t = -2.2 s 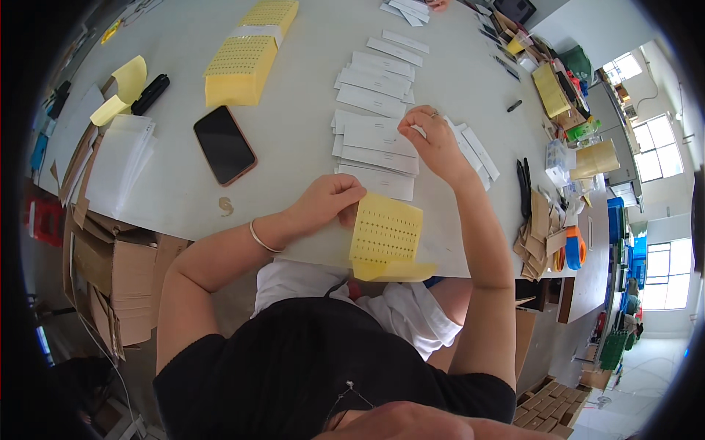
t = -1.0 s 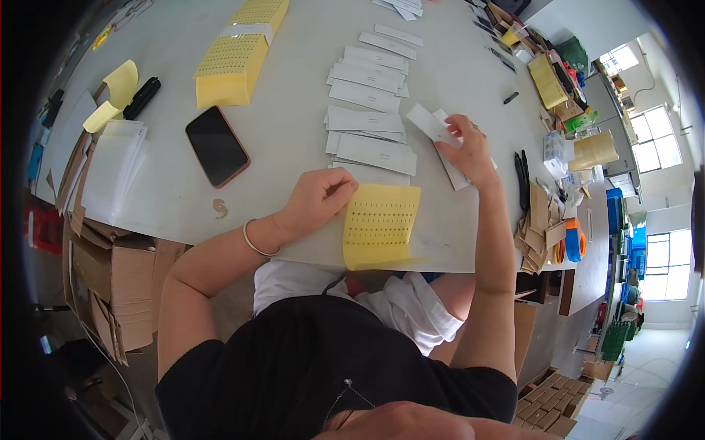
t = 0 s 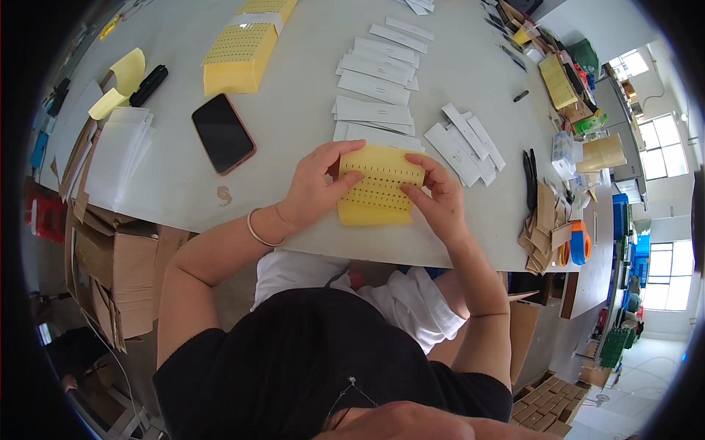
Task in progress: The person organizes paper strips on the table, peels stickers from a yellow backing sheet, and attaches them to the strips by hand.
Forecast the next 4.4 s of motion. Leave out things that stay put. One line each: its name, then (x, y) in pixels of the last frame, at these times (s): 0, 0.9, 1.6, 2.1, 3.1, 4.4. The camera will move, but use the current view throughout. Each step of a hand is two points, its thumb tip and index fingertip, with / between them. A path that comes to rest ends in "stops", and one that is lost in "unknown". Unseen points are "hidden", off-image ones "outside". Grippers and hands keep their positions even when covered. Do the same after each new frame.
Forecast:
yellow sticker backing sheet: (378, 187) (364, 233) (359, 237) (356, 243) (359, 239) (360, 249)
white paper strip: (383, 137) (383, 137) (383, 137) (379, 143) (458, 149) hidden
left hand: (358, 178)/(361, 143) (375, 194)/(370, 190) (371, 183)/(361, 188) (371, 189)/(363, 192) stops
right hand: (404, 186)/(407, 158) (389, 197)/(394, 193) (404, 153)/(406, 150) (397, 163)/(395, 132) (397, 151)/(398, 149) (385, 191)/(388, 188)

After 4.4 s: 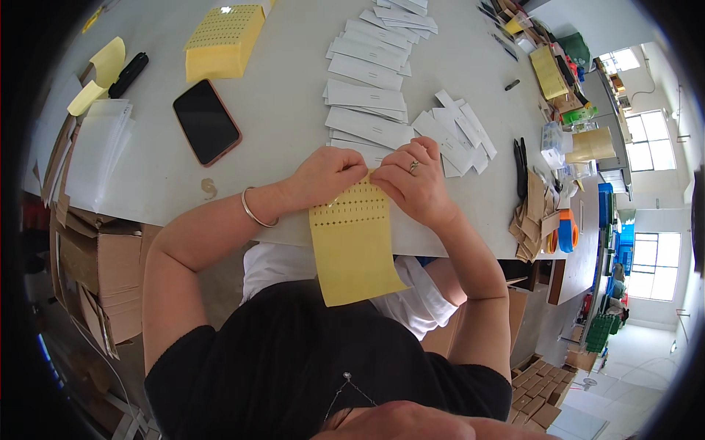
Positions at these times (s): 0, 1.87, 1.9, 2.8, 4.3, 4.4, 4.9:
white paper strip: hidden (364, 126) (364, 126) (374, 154) (450, 138) (450, 138) hidden
white paper strip: hidden hidden hidden hidden (366, 131) (369, 132) (455, 130)
left hand: (363, 172)/(359, 176) (365, 175)/(358, 180) (366, 176)/(359, 180) (359, 196)/(352, 195) (366, 185)/(359, 189) (370, 188)/(361, 191) (366, 191)/(358, 193)
right hand: (378, 179)/(382, 176) (380, 135)/(384, 119) (381, 136)/(385, 117) (382, 186)/(390, 155) (384, 140)/(388, 115) (387, 149)/(388, 118) (458, 152)/(458, 143)

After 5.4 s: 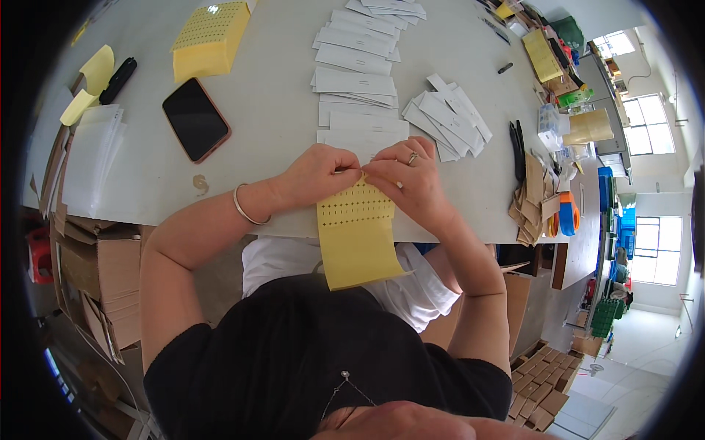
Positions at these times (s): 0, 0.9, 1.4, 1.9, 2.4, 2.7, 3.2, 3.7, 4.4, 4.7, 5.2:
yellow sticker backing sheet: (357, 231) (346, 249) (350, 247) (359, 238) (361, 238) (358, 243) (370, 231) (371, 229) (361, 244) (375, 232) (377, 228)
white paper strip: (369, 130) (361, 148) (368, 152) (435, 132) (435, 132) (435, 132) hidden hidden hidden hidden hidden
white paper strip: hidden hidden hidden (359, 143) (359, 143) (358, 142) (425, 130) (431, 130) hidden hidden hidden
white paper strip: hidden hidden hidden (364, 123) (364, 123) (364, 123) (364, 123) (364, 123) (355, 141) (405, 123) (462, 161)
left hand: (354, 175)/(351, 177) (358, 203)/(350, 205) (364, 204)/(352, 203) (357, 181)/(355, 183) (359, 183)/(353, 187) (362, 193)/(354, 195) (362, 184)/(360, 186) (359, 174)/(356, 181) (366, 195)/(360, 194) (362, 189)/(358, 190) (363, 186)/(358, 191)
right hand: (373, 178)/(374, 171) (378, 152)/(378, 146) (388, 169)/(387, 139) (373, 185)/(371, 175) (367, 148)/(369, 142) (372, 157)/(369, 125) (415, 153)/(419, 132) (384, 161)/(386, 159) (372, 154)/(372, 126) (412, 145)/(426, 123) (403, 155)/(402, 140)

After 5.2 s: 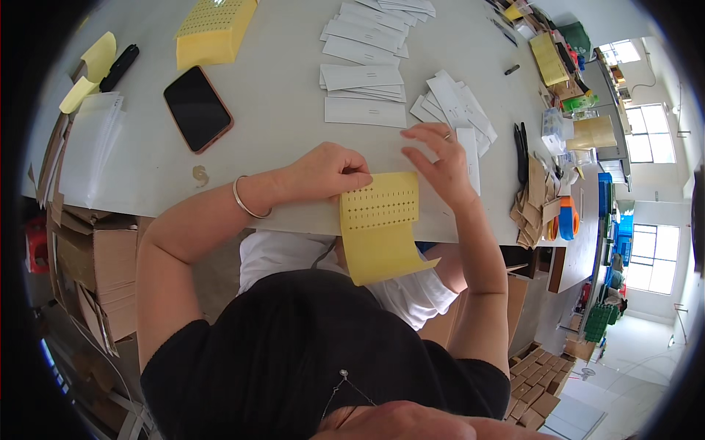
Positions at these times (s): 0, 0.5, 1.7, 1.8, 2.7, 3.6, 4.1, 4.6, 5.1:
white paper strip: (365, 112) (365, 112) (437, 121) (464, 113) (476, 117) stops
white paper strip: (361, 76) (361, 76) (361, 76) (361, 76) (355, 109) (361, 130) (367, 133) (426, 117) hidden
right hand: (408, 152)/(408, 137) (381, 165)/(382, 163) (442, 142)/(458, 128) (458, 134)/(472, 120) (364, 129)/(355, 99) (383, 132)/(385, 129) (388, 153)/(388, 122) (383, 177)/(382, 165) (378, 131)/(379, 130)

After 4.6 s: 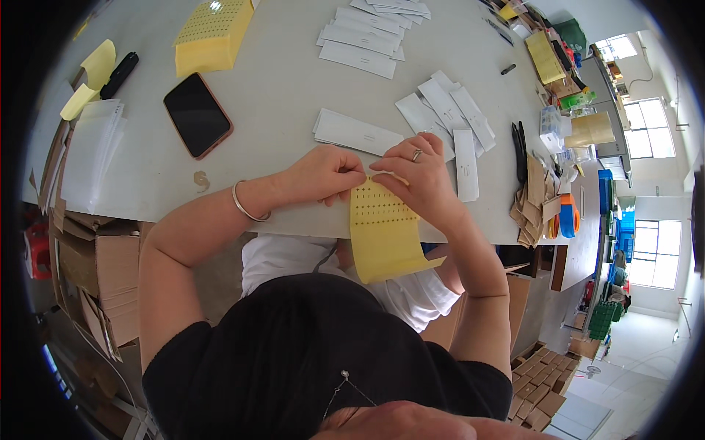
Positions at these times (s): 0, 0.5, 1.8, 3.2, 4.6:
right hand: (382, 179)/(380, 168) (377, 134)/(378, 133) (381, 149)/(383, 147) (380, 146)/(382, 144) (379, 150)/(379, 116)

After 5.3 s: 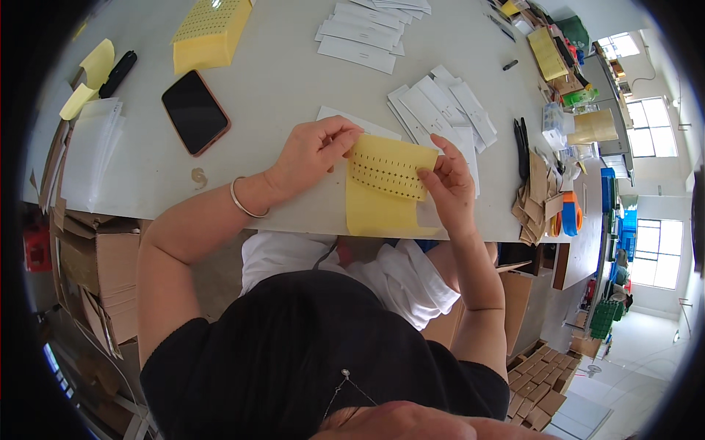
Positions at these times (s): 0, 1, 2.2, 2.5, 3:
yellow sticker backing sheet: (388, 185) (359, 208) (338, 229) (334, 234) (331, 240)
white paper strip: (357, 122) (357, 122) (357, 122) (342, 120) (441, 130)
left hand: (353, 140)/(355, 141) (344, 159)/(347, 147) (355, 165)/(342, 168) (356, 174)/(344, 174) (358, 183)/(347, 182)
right hand: (418, 171)/(428, 139) (395, 173)/(403, 170) (370, 132)/(371, 129) (371, 142)/(374, 110) (444, 157)/(457, 126)

